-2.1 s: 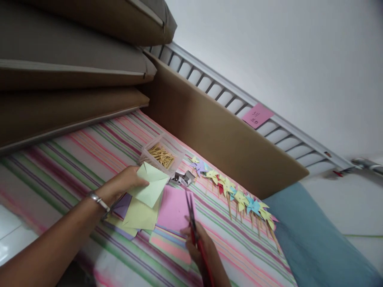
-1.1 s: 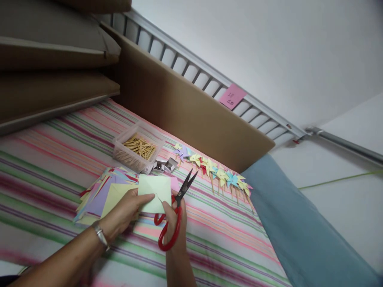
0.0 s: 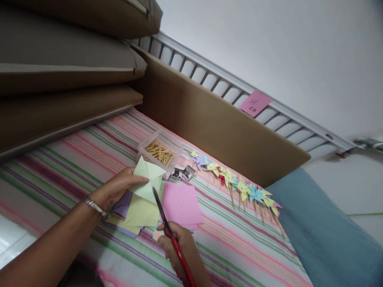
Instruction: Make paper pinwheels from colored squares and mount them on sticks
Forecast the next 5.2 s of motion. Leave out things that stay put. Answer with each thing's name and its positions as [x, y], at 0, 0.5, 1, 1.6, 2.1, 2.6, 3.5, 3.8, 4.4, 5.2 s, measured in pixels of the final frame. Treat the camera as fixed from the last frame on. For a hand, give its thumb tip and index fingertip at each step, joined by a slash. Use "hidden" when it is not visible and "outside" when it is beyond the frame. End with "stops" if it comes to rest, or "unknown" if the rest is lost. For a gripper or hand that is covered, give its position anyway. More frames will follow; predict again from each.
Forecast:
light green paper square (pinwheel): [148, 179] [158, 208] [179, 209] [160, 185] [144, 174] [150, 181] [152, 184] stops
red-handled scissors: [170, 234] [196, 214] [217, 216] [192, 219] [172, 231] [170, 232] [168, 232] stops
left hand: [150, 181]/[155, 178] [158, 207]/[164, 205] [176, 202]/[180, 202] [164, 185]/[165, 181] [149, 174]/[150, 170] [152, 179]/[154, 174] [154, 182]/[156, 179] stops
right hand: [158, 237]/[157, 231] [186, 209]/[187, 202] [193, 212]/[200, 204] [176, 216]/[179, 204] [162, 237]/[159, 223] [158, 242]/[156, 229] [157, 240]/[155, 229] [157, 238]/[156, 230] [157, 236]/[156, 229] [157, 234]/[156, 230]

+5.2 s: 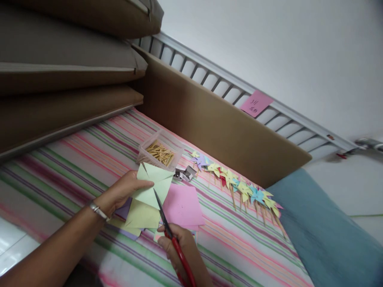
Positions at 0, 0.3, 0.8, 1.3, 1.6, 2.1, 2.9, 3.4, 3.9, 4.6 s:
light green paper square (pinwheel): [154, 185] [150, 179] [159, 193] [167, 195] [176, 208] [194, 204] [171, 201] [168, 201] stops
red-handled scissors: [169, 234] [171, 236] [206, 227] [201, 230] [219, 234] stops
left hand: [156, 184]/[158, 180] [153, 178]/[154, 174] [161, 192]/[164, 185] [168, 197]/[172, 192] [175, 215]/[178, 212] [176, 198]/[175, 189] [173, 198]/[174, 193] [171, 197]/[173, 195] [171, 201]/[172, 196] [169, 201]/[169, 197]
right hand: [159, 237]/[157, 232] [169, 249]/[160, 235] [192, 223]/[192, 207] [201, 239]/[199, 223] [198, 216]/[196, 206] [200, 210]/[197, 210] [191, 217]/[184, 208] [188, 219]/[181, 211] [183, 219]/[175, 217] [177, 221]/[171, 219]

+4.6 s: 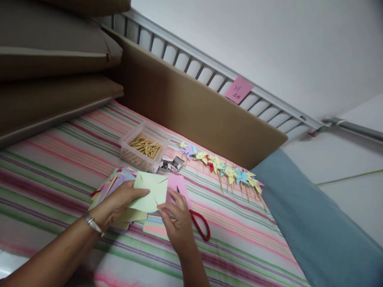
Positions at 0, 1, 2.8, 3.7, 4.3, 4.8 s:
light green paper square (pinwheel): [150, 192] [157, 198] [165, 204] [155, 196] [147, 189] [152, 193]
left hand: [153, 192]/[154, 188] [160, 199]/[160, 200] [169, 205]/[168, 201] [156, 196]/[159, 192] [148, 189]/[149, 188] [153, 196]/[154, 192]
right hand: [163, 210]/[157, 209] [161, 204]/[160, 205] [166, 199]/[165, 194] [165, 198]/[160, 191] [160, 208]/[161, 189] [155, 210]/[152, 210]

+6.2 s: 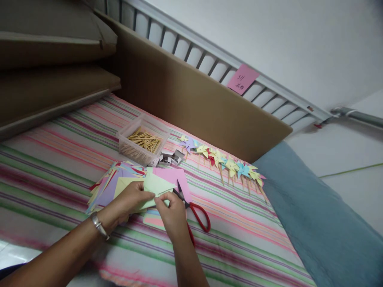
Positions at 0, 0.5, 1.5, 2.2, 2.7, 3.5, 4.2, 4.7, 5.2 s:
light green paper square (pinwheel): [157, 190] [159, 210] [163, 197] [148, 183] [153, 189] [155, 191] [156, 193] [161, 210] [159, 213]
left hand: [157, 195]/[159, 191] [155, 210]/[159, 211] [164, 195]/[164, 195] [150, 183]/[151, 182] [152, 189]/[150, 187] [157, 194]/[158, 194] [157, 195]/[159, 193] [157, 211]/[159, 213] [157, 211]/[156, 214]
right hand: [158, 198]/[159, 204] [161, 206]/[160, 204] [166, 192]/[165, 186] [159, 207]/[159, 184] [156, 200]/[155, 202] [159, 194]/[160, 201] [166, 190]/[166, 193] [164, 208]/[161, 206] [162, 210]/[161, 215]

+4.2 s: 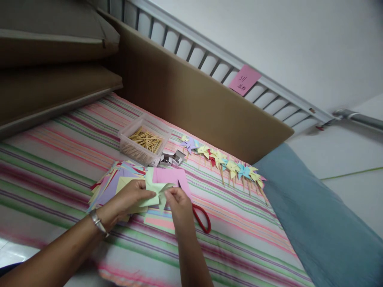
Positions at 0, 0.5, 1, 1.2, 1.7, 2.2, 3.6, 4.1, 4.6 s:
light green paper square (pinwheel): [157, 193] [162, 210] [160, 213] [162, 207] [162, 192] [155, 187] [154, 189] stops
left hand: [159, 195]/[160, 193] [158, 211]/[160, 213] [158, 212]/[157, 214] [158, 203]/[161, 193] [164, 193]/[166, 191] [156, 188]/[159, 184] [158, 193]/[161, 189] [158, 194]/[161, 192] [159, 193]/[158, 192]
right hand: [167, 191]/[167, 193] [165, 208]/[162, 206] [163, 210]/[162, 216] [164, 203]/[164, 207] [164, 190]/[163, 184] [161, 190]/[161, 183] [158, 194]/[156, 201] [159, 194]/[160, 202] [159, 194]/[159, 201]

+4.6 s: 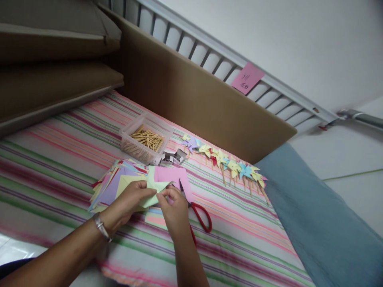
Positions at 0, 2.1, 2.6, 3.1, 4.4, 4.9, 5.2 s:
small metal pin: hidden hidden hidden [168, 174] hidden [165, 200] [166, 197]
right hand: [161, 194]/[161, 200] [163, 153]/[167, 152] unknown

